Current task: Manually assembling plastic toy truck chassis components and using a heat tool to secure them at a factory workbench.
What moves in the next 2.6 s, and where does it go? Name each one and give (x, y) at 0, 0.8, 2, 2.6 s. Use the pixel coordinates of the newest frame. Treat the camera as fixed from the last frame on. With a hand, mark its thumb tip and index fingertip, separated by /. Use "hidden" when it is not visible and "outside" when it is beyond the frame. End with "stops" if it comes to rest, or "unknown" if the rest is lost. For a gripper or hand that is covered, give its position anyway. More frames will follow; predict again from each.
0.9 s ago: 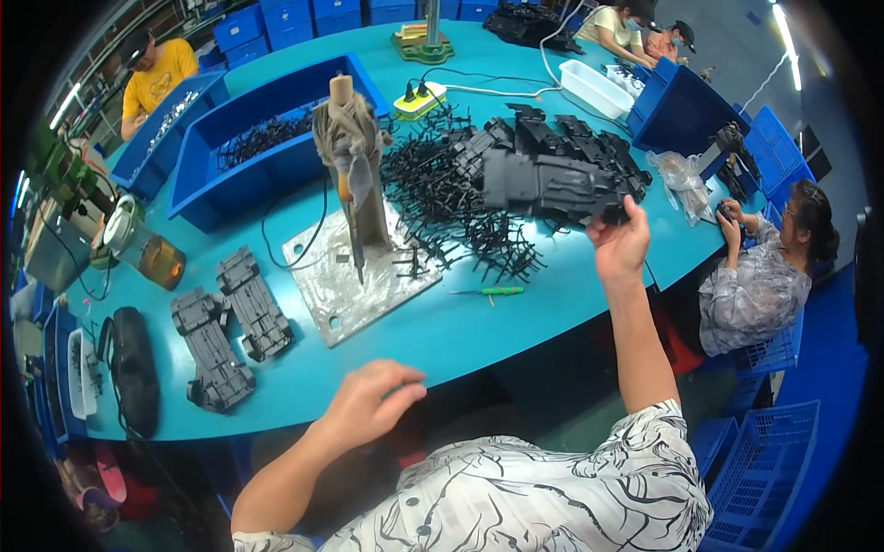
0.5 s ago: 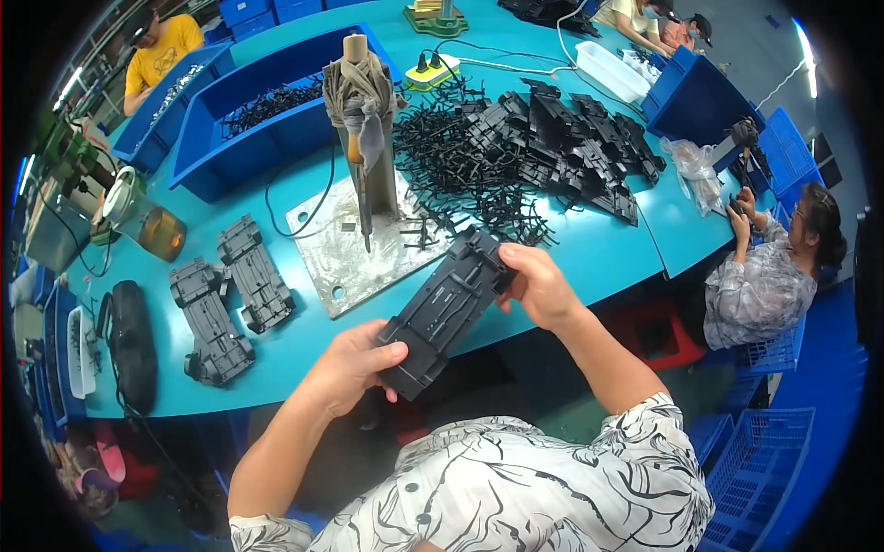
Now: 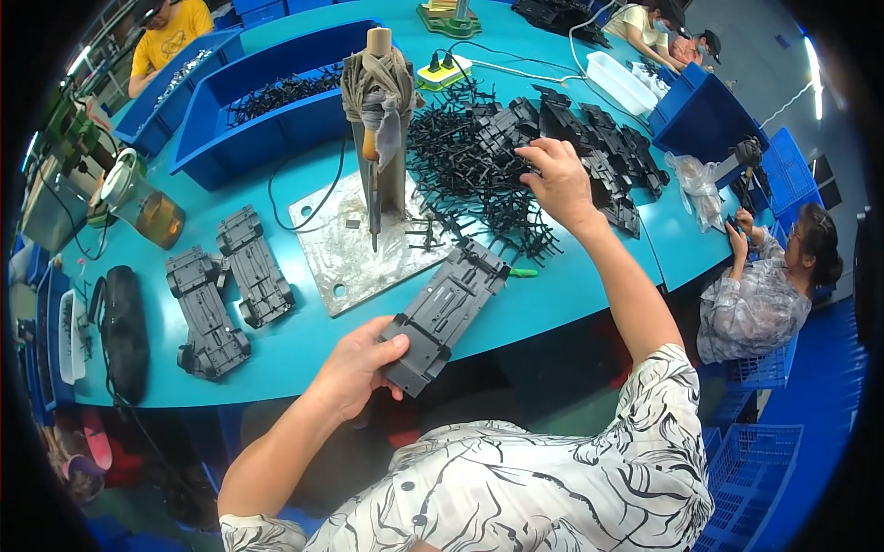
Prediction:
small thin black plastic part: hidden (513, 162) (551, 178) (538, 211)
left hand: (406, 336)/(413, 326) (391, 320)/(413, 335) (389, 320)/(410, 332) (399, 347)/(412, 340)
right hand: (530, 168)/(528, 153) (529, 170)/(528, 152) (562, 171)/(562, 173) (564, 207)/(558, 200)

